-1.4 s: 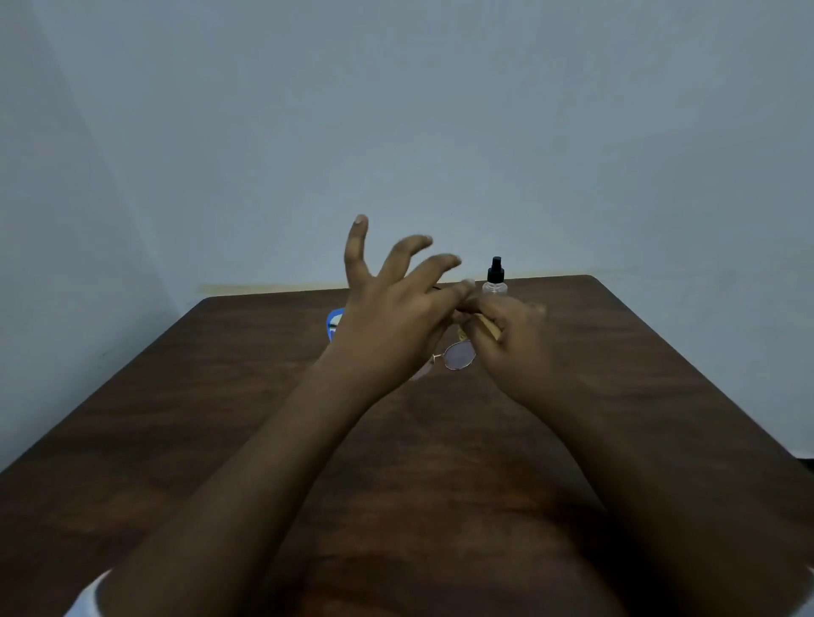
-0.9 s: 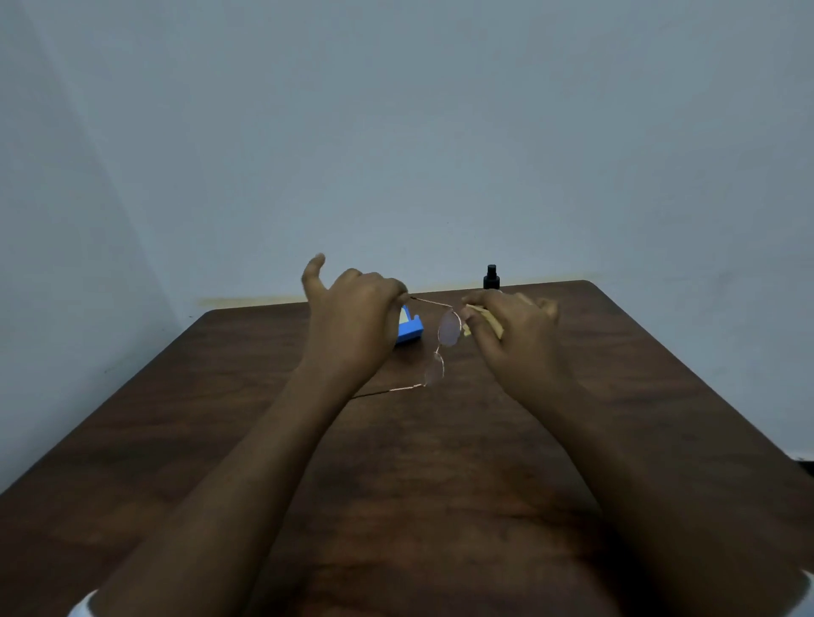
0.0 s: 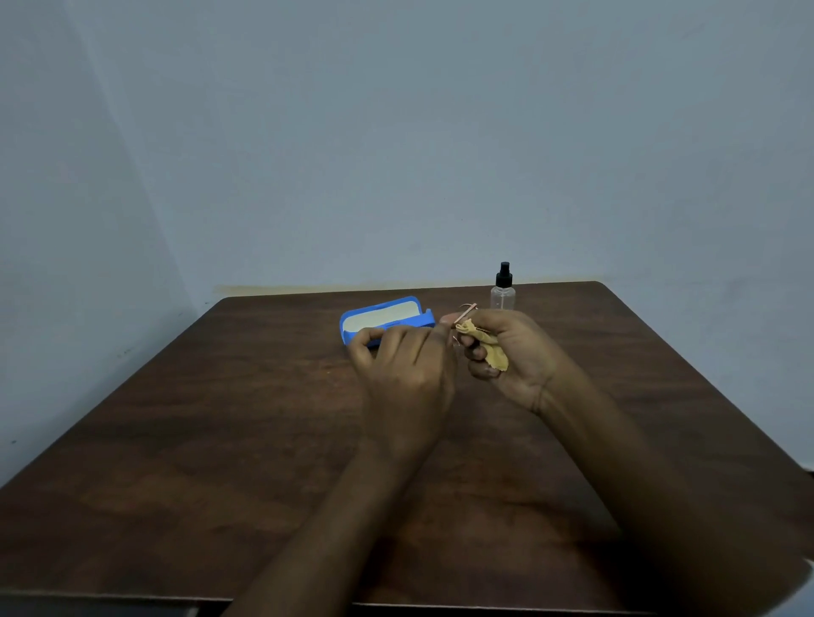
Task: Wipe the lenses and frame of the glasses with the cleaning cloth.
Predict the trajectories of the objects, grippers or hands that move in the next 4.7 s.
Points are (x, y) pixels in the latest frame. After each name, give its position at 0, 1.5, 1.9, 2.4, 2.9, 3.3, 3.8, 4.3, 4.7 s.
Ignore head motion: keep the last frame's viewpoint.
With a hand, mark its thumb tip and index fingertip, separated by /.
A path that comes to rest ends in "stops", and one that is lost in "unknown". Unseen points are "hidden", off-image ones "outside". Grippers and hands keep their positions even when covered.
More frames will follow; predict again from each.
metal-framed glasses: (460, 321) (421, 347) (422, 326) (421, 333) (422, 334) (420, 333) (412, 329) (397, 327) (392, 331)
yellow cleaning cloth: (487, 345) (516, 331) (489, 289) (462, 329) (468, 328) (477, 325) (476, 316) (507, 301) (517, 314)
left hand: (434, 332)/(434, 335) (431, 356)/(436, 313) (436, 341)/(428, 300) (439, 346)/(435, 303) (440, 347)/(433, 304) (437, 345)/(430, 306) (427, 339)/(422, 305) (412, 327)/(406, 296) (407, 328)/(404, 295)
right hand: (464, 327)/(444, 325) (504, 310)/(498, 318) (495, 293)/(491, 277) (457, 327)/(447, 317) (458, 331)/(453, 320) (472, 327)/(462, 316) (475, 318)/(466, 308) (499, 304)/(490, 294) (510, 293)/(504, 289)

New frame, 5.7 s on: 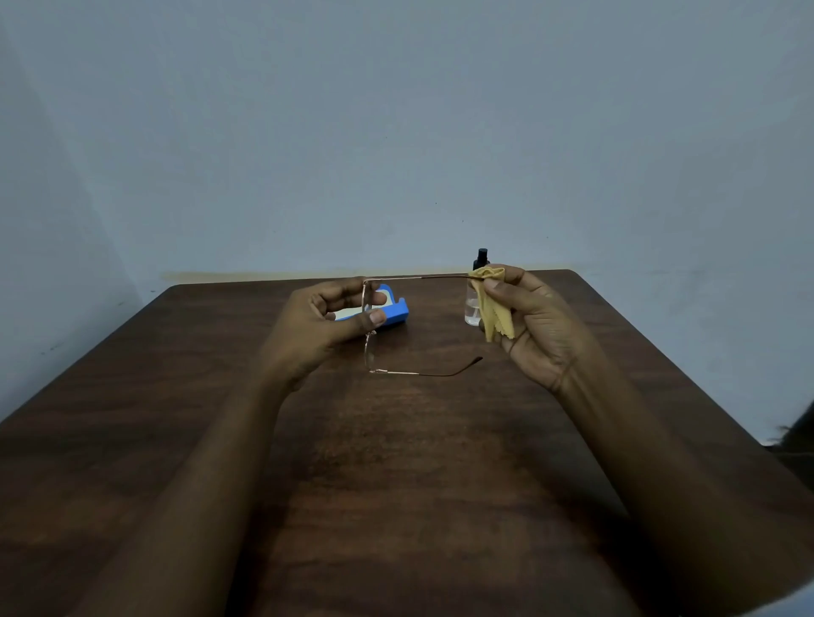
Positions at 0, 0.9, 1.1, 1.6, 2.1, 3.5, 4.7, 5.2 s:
metal-framed glasses: (368, 326) (368, 328) (371, 331) (363, 323) (388, 332) (365, 322) (321, 293) (361, 319)
yellow cleaning cloth: (492, 303) (480, 274) (477, 279) (508, 267) (424, 298) (462, 290) (429, 412) (435, 408)
left hand: (382, 311)/(381, 285) (383, 314)/(383, 294) (388, 320)/(385, 300) (376, 310)/(373, 288) (408, 324)/(401, 294) (382, 316)/(371, 281) (299, 264)/(334, 265) unknown
right hand: (484, 287)/(483, 273) (489, 280)/(489, 272) (486, 284)/(485, 271) (514, 272)/(517, 268) (448, 303)/(436, 292) (484, 288)/(470, 281) (420, 380)/(416, 378) unknown

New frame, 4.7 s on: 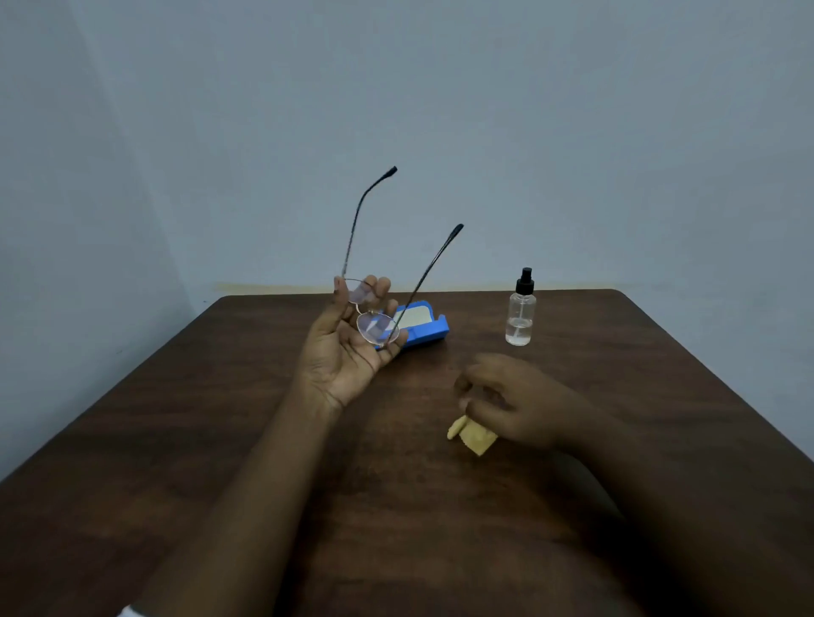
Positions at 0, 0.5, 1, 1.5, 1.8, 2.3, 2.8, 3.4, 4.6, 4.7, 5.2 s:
metal-framed glasses: (369, 310) (407, 337) (447, 364) (477, 333) (475, 336) (473, 342) (461, 342) (460, 341) (463, 347) (467, 350) (473, 348)

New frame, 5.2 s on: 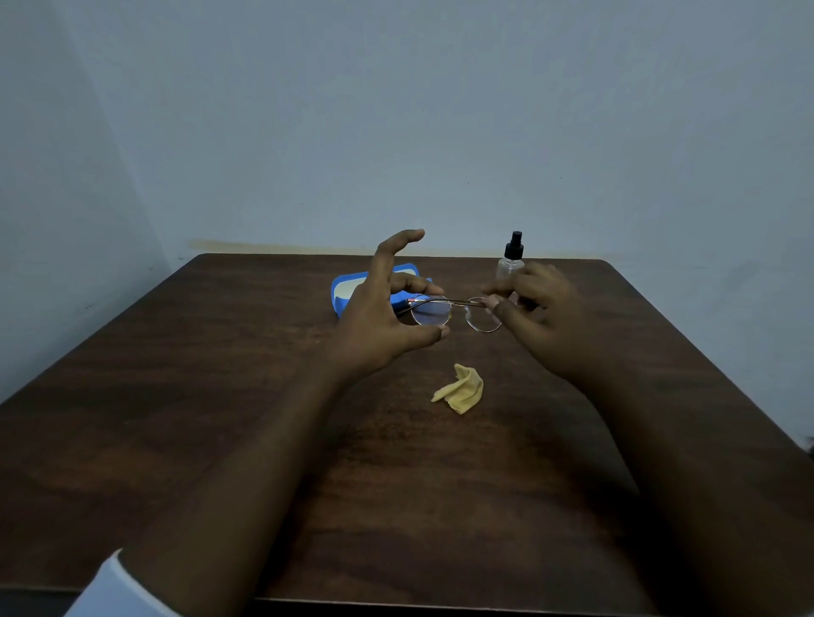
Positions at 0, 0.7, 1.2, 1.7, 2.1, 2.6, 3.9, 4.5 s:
metal-framed glasses: (458, 309) (450, 298) (434, 314) (438, 317) (434, 312) (436, 313) (445, 302) (445, 305)
left hand: (441, 332)/(419, 237) (459, 318)/(376, 202) (458, 333)/(440, 230) (462, 334)/(450, 234) (452, 330)/(447, 233) (458, 326)/(448, 231) (425, 326)/(399, 225) (425, 324)/(390, 217)
right hand: (493, 299)/(484, 293) (472, 313)/(465, 308) (455, 338)/(455, 288) (461, 341)/(460, 296) (470, 325)/(463, 307) (473, 321)/(461, 313) (494, 310)/(484, 304) (461, 339)/(463, 288)

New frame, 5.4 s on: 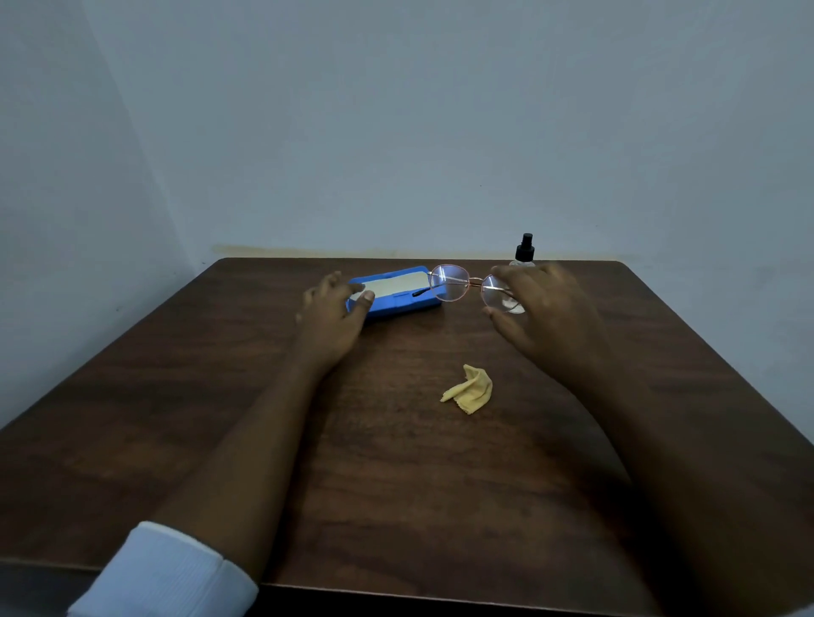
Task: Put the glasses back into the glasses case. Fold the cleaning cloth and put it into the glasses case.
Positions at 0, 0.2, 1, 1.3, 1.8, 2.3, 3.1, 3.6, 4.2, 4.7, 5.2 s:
metal-framed glasses: (474, 285) (475, 288) (478, 300) (478, 303) (446, 315) (434, 323) (437, 339) (424, 332) stops
yellow cleaning cloth: (471, 389) (471, 389) (471, 389) (471, 389) (471, 389) (471, 389) (471, 389) (470, 398) (476, 368) (457, 343) (448, 339)
blue glasses case: (393, 293) (394, 293) (431, 320) (436, 330) (427, 327) (433, 329) (435, 330) (425, 328) (416, 323) (422, 334) (422, 334)
left hand: (367, 293)/(363, 288) (373, 298)/(371, 305) (399, 323)/(394, 323) (405, 353)/(401, 306) (403, 353)/(397, 302) (403, 359)/(404, 305) (405, 358)/(405, 303) (395, 350)/(393, 304) (393, 346)/(378, 317) (406, 278)/(418, 319) (435, 299)/(428, 316)
right hand: (497, 308)/(502, 274) (495, 311)/(501, 276) (497, 323)/(499, 289) (493, 325)/(496, 293) (468, 331)/(465, 298) (453, 345)/(450, 312) (475, 333)/(463, 317) (454, 371)/(487, 375) (474, 333)/(473, 350) (462, 310)/(452, 317) (455, 326)/(449, 310)

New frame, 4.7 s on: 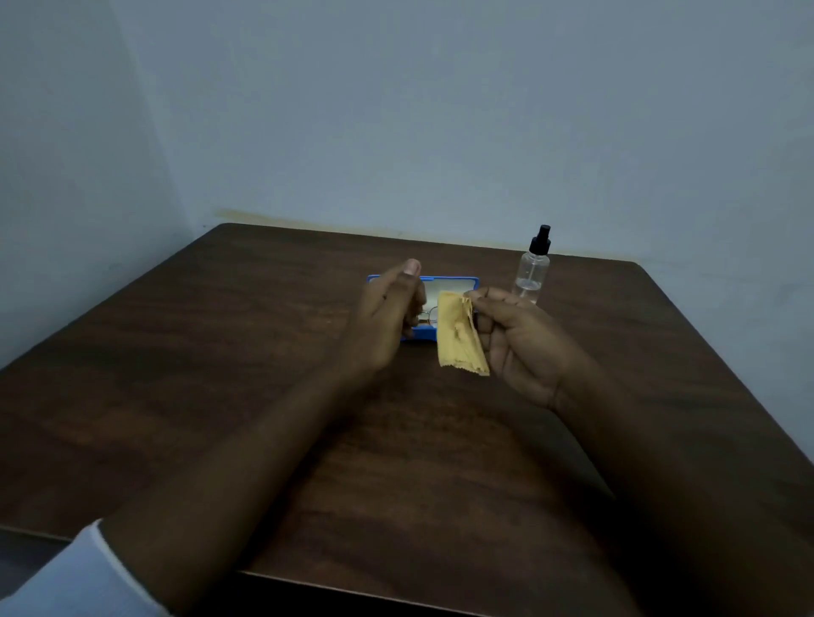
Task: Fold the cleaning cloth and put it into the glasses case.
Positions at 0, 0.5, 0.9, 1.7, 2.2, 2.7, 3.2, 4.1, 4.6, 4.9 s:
yellow cleaning cloth: (459, 335) (450, 329) (446, 330) (446, 307) (446, 298) (470, 266) (460, 330) (477, 429) (463, 391) (451, 326)
left hand: (411, 260)/(420, 306) (440, 285)/(431, 303) (428, 286)/(420, 296) (395, 256)/(397, 274) (388, 246)/(391, 258) (488, 197)/(475, 204) (504, 257)/(492, 261) (476, 428)/(467, 421) (465, 363)/(469, 373) (449, 300)/(453, 307)
right hand: (468, 300)/(456, 307) (458, 316)/(454, 299) (475, 284)/(440, 311) (506, 279)/(486, 310) (518, 273)/(504, 309) (529, 267)/(487, 282) (491, 276)/(467, 276) (484, 299)/(472, 300) (480, 292)/(468, 303) (487, 273)/(453, 305)

